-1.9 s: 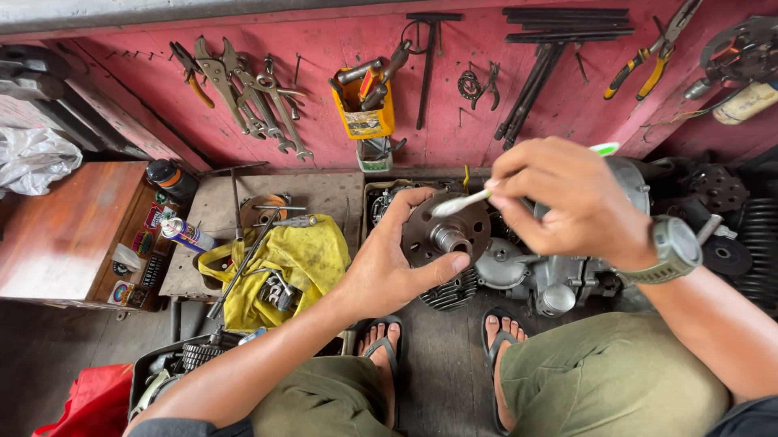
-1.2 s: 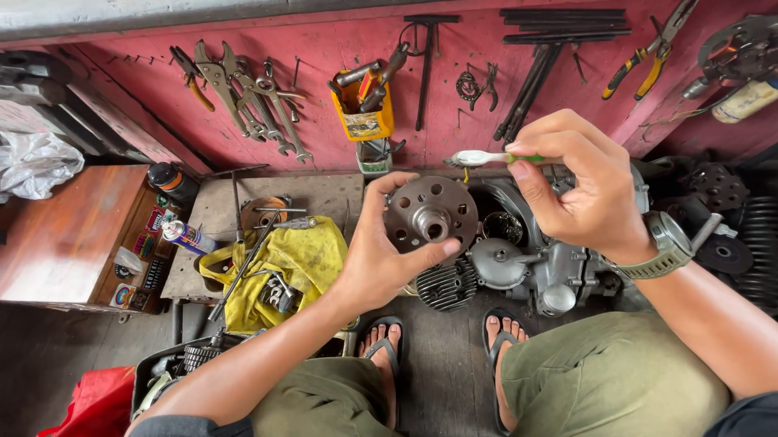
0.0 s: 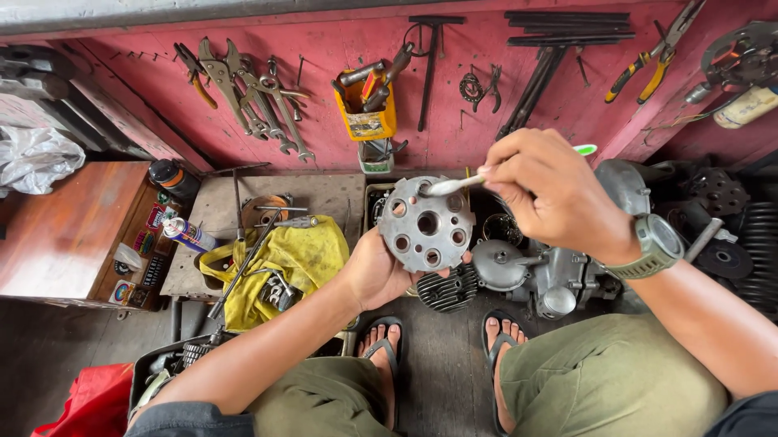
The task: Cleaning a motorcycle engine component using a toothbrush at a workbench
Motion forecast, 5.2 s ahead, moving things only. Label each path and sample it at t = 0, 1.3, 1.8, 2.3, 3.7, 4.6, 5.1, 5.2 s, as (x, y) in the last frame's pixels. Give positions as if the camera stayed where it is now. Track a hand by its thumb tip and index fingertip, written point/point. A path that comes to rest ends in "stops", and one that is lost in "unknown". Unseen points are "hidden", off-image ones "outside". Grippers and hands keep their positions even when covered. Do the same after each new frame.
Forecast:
round metal clutch plate with holes: (427, 223) (438, 231) (443, 235) (443, 234) (446, 238) (447, 240) (444, 211) (443, 209)
white and green toothbrush: (511, 170) (510, 181) (498, 190) (499, 184) (501, 180) (504, 173) (515, 159) (523, 148)
left hand: (415, 212)/(450, 205) (432, 212)/(457, 195) (438, 225)/(463, 208) (438, 216)/(481, 214) (434, 218)/(475, 205) (430, 222)/(469, 206) (435, 201)/(455, 154) (414, 180)/(459, 150)
right hand: (488, 179)/(494, 183) (490, 193)/(488, 194) (498, 194)/(464, 202) (495, 190)/(467, 195) (488, 194)/(469, 191) (492, 187)/(476, 184) (497, 174)/(480, 169) (505, 157)/(488, 153)

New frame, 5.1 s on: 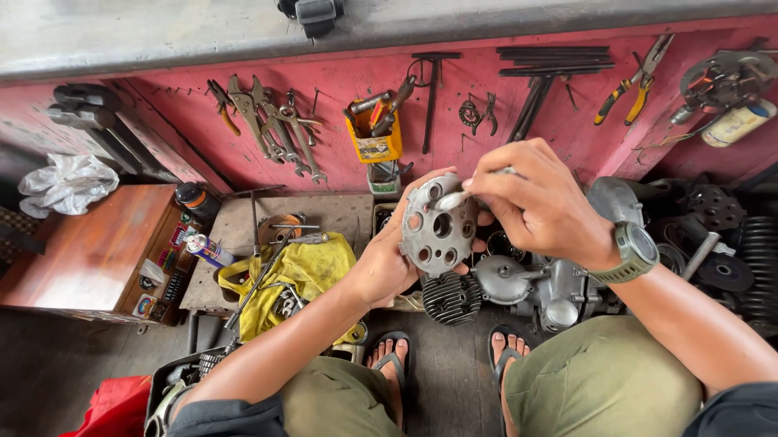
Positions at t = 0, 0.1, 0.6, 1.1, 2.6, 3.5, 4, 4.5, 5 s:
round metal clutch plate with holes: (440, 225) (439, 222) (441, 222) (443, 230) (465, 231) (451, 264) stops
white and green toothbrush: (498, 177) (505, 168) (506, 174) (507, 177) (522, 175) (503, 199) (493, 210) stops
left hand: (432, 215)/(449, 176) (413, 196)/(452, 172) (393, 180)/(465, 175) (396, 189)/(462, 181) (417, 196)/(467, 177) (413, 242)/(466, 229) (408, 240)/(449, 220) stops
right hand: (484, 190)/(469, 186) (490, 176)/(475, 173) (480, 184)/(470, 182) (485, 188)/(473, 187) (497, 182)/(490, 174) (482, 208)/(475, 206) (476, 218)/(465, 216) stops

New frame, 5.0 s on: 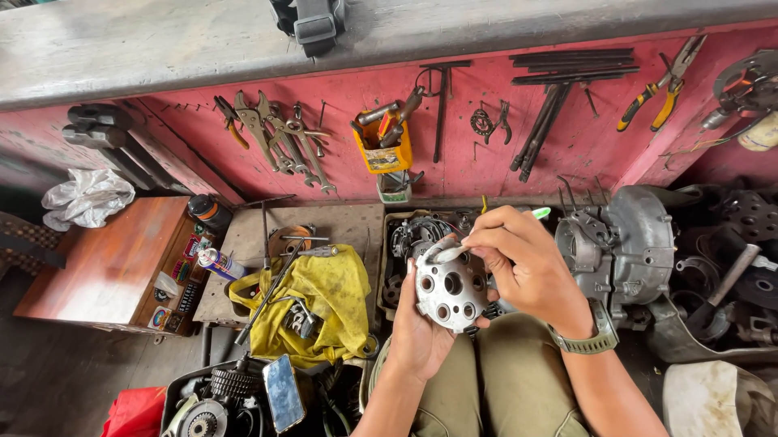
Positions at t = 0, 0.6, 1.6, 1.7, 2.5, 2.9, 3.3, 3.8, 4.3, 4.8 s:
round metal clutch plate with holes: (451, 284) (454, 290) (455, 292) (456, 291) (454, 288) (459, 293) (457, 292) (455, 292) (428, 275) (434, 279)
left hand: (412, 261)/(455, 237) (415, 264)/(460, 240) (418, 265)/(460, 241) (416, 266)/(460, 242) (414, 259)/(463, 245) (419, 262)/(471, 259) (417, 259)/(472, 255) (418, 266)/(474, 266) (385, 273)/(430, 244) (383, 274)/(441, 247)
right hand: (481, 243)/(466, 242) (480, 248)/(465, 245) (478, 251)/(464, 249) (481, 248)/(465, 244) (475, 239)/(469, 238) (467, 253)/(463, 252) (477, 239)/(472, 240) (479, 239)/(471, 241) (489, 228)/(481, 229) (485, 234)/(477, 234)

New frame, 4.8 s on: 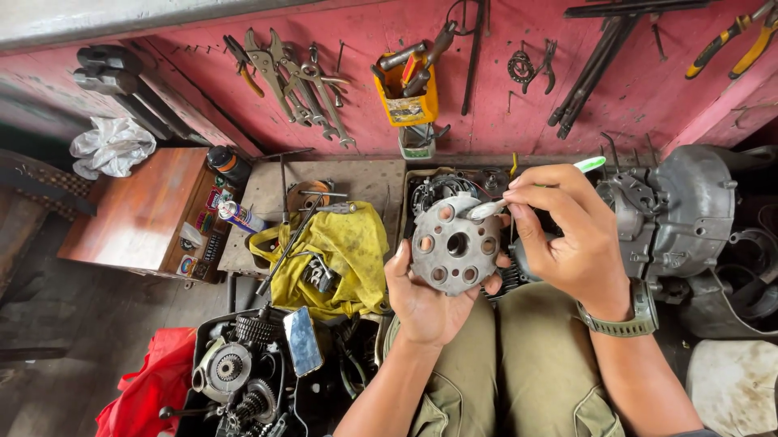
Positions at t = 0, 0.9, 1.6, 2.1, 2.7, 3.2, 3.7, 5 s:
white and green toothbrush: (536, 188) (541, 189) (531, 201) (529, 210) (520, 215) (529, 214) (526, 214) (529, 199)
left hand: (400, 236)/(465, 210) (398, 228)/(487, 223) (395, 233)/(488, 220) (409, 233)/(473, 204) (397, 232)/(461, 192) (407, 232)/(456, 193) (410, 239)/(452, 193) (421, 242)/(461, 219)
right hand: (517, 197)/(508, 197) (519, 199)/(505, 199) (507, 214)/(493, 215) (508, 211)/(498, 210) (494, 218)/(485, 219) (500, 217)/(492, 217) (501, 217)/(487, 221) (508, 204)/(499, 204)

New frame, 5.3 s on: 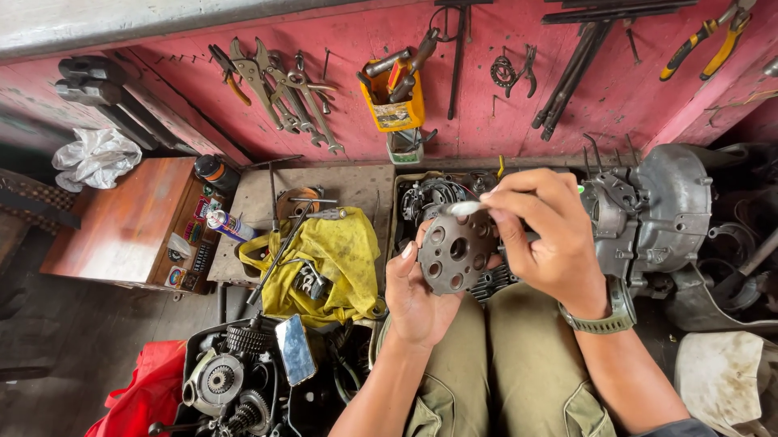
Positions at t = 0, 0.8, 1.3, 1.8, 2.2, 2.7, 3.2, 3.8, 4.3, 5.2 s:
white and green toothbrush: (515, 199) (521, 194) (511, 205) (523, 198) (523, 198) (525, 196) (526, 196) (507, 200) (501, 211) (512, 207)
left hand: (412, 244)/(450, 219) (406, 242)/(455, 213) (411, 241)/(457, 206) (408, 237)/(459, 205) (417, 229)/(471, 214) (411, 229)/(455, 202) (403, 228)/(446, 199) (411, 237)/(443, 198) (405, 233)/(451, 201) (396, 227)/(452, 206)
right hand: (494, 204)/(484, 202) (499, 201)/(484, 199) (491, 212)/(477, 211) (500, 201)/(489, 196) (502, 198)/(489, 194) (505, 193)/(494, 189) (505, 193)/(496, 186) (483, 211)/(472, 212) (477, 221)/(459, 224) (484, 213)/(465, 216)

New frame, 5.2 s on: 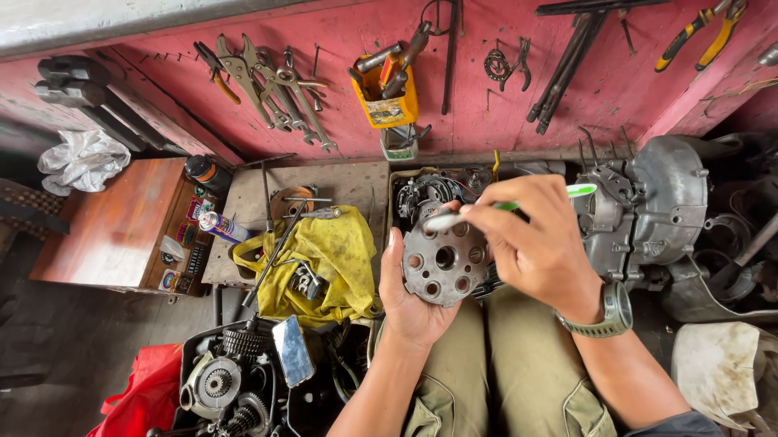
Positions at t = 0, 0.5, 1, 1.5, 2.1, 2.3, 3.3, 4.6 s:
white and green toothbrush: (509, 206) (506, 212) (510, 210) (510, 204) (510, 207) (497, 219) (504, 212) (512, 207)
left hand: (391, 227)/(448, 205) (377, 220)/(449, 201) (373, 231)/(429, 194) (380, 229)/(439, 192) (386, 234)/(433, 193) (384, 234)/(436, 199) (385, 228)/(439, 196) (400, 236)/(453, 196)
right hand: (481, 212)/(461, 216) (477, 219)/(455, 224) (481, 222)/(459, 227) (485, 214)/(469, 216) (481, 220)/(460, 223) (470, 230)/(454, 234) (475, 223)/(457, 226) (486, 210)/(473, 210)

